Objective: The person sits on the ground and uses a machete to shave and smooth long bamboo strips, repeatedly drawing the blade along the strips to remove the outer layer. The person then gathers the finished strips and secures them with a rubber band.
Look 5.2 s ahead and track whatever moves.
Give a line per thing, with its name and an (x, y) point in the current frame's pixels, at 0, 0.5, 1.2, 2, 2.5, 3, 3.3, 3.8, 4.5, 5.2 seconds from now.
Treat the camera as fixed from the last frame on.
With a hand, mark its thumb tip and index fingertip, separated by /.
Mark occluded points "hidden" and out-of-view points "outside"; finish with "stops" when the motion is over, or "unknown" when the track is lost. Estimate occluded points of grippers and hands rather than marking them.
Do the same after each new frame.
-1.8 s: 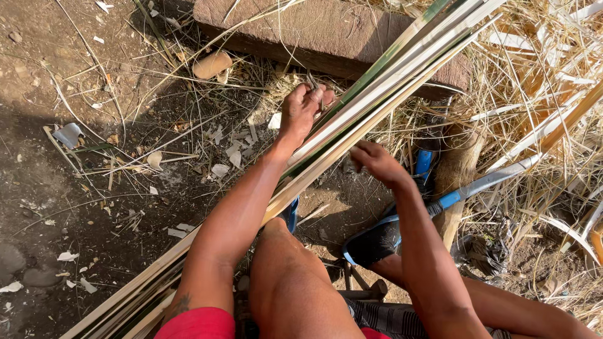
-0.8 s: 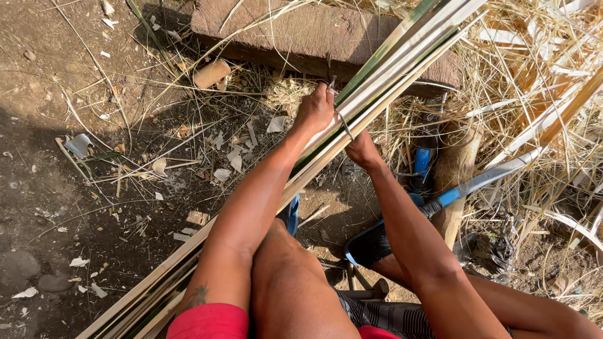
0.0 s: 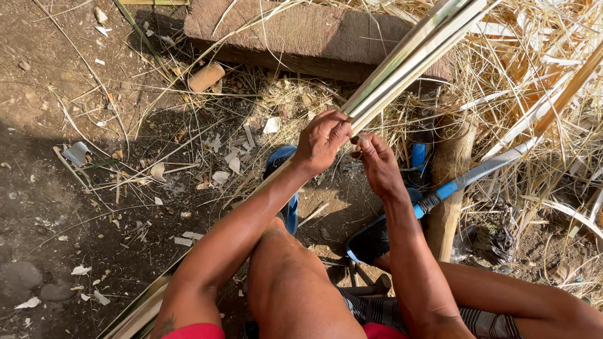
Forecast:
bundle of bamboo strips: (313, 151) (303, 152) (307, 158) (301, 160) (306, 162) (304, 157) (311, 155) (310, 155) (307, 164) (302, 164)
dark rubber band: (356, 137) (341, 135) (335, 117) (332, 121) (337, 130) (337, 125) (341, 127) (335, 134) (337, 122) (336, 123)
left hand: (339, 120)/(344, 127) (325, 119)/(330, 121) (322, 125)/(337, 127) (321, 120)/(321, 128) (320, 116)/(321, 124) (323, 113)/(324, 117) (334, 111)/(329, 127) (329, 106)/(321, 120) (333, 120)/(329, 121) (327, 122)/(333, 120)
right hand: (363, 144)/(357, 152) (369, 131)/(360, 143) (325, 99)/(332, 99) (336, 125)/(346, 125) (347, 141)/(355, 157) (352, 137)/(353, 151) (360, 126)/(359, 142) (347, 142)/(348, 158) (342, 123)/(346, 122) (340, 126)/(353, 109)

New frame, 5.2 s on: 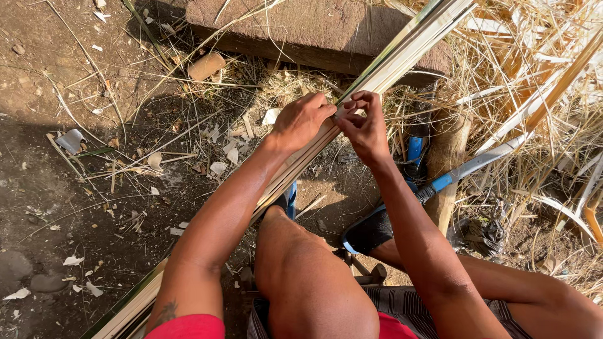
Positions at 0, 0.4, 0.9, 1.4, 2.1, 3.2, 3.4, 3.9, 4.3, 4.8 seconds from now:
bundle of bamboo strips: (301, 155) (298, 155) (298, 156) (300, 153) (265, 165) (250, 157) (260, 141) (257, 139) (259, 122) (235, 125)
dark rubber band: (335, 115) (338, 121) (332, 117) (337, 119) (325, 101) hidden hidden hidden hidden hidden
left hand: (327, 114)/(332, 112) (319, 123)/(324, 127) (324, 113)/(323, 117) (325, 104)/(321, 106) (254, 196)/(244, 157) (234, 150)/(238, 151) (246, 91)/(259, 80) (252, 178)/(225, 140) (256, 140)/(241, 97) (192, 125)/(201, 123)
right hand: (340, 117)/(353, 101) (347, 123)/(353, 121) (338, 122)/(345, 131) (348, 137)/(355, 153) (286, 150)/(286, 151) (282, 108)/(275, 113) (342, 43)/(343, 43) (279, 133)/(257, 133) (282, 55)/(286, 59) (270, 135)/(255, 131)

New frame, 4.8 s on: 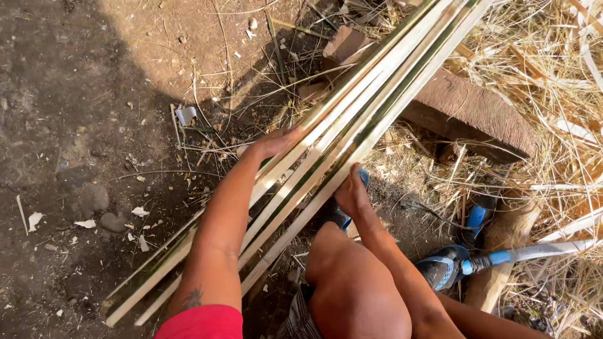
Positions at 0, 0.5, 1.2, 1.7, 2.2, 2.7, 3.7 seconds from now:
bundle of bamboo strips: (330, 143) (342, 165) (345, 161) (354, 162) (351, 149) (373, 124) (364, 149)
left hand: (299, 132)/(294, 133) (340, 143)/(340, 145) (339, 158)/(340, 149) (339, 161)/(320, 142) (349, 183)/(318, 151) (348, 175)/(338, 162) (347, 185)/(328, 148)
right hand: (363, 160)/(341, 154) (379, 111)/(406, 107) (376, 140)/(358, 147) (380, 158)/(347, 160) (392, 140)/(361, 136) (399, 151)/(362, 142) (386, 155)/(357, 152)

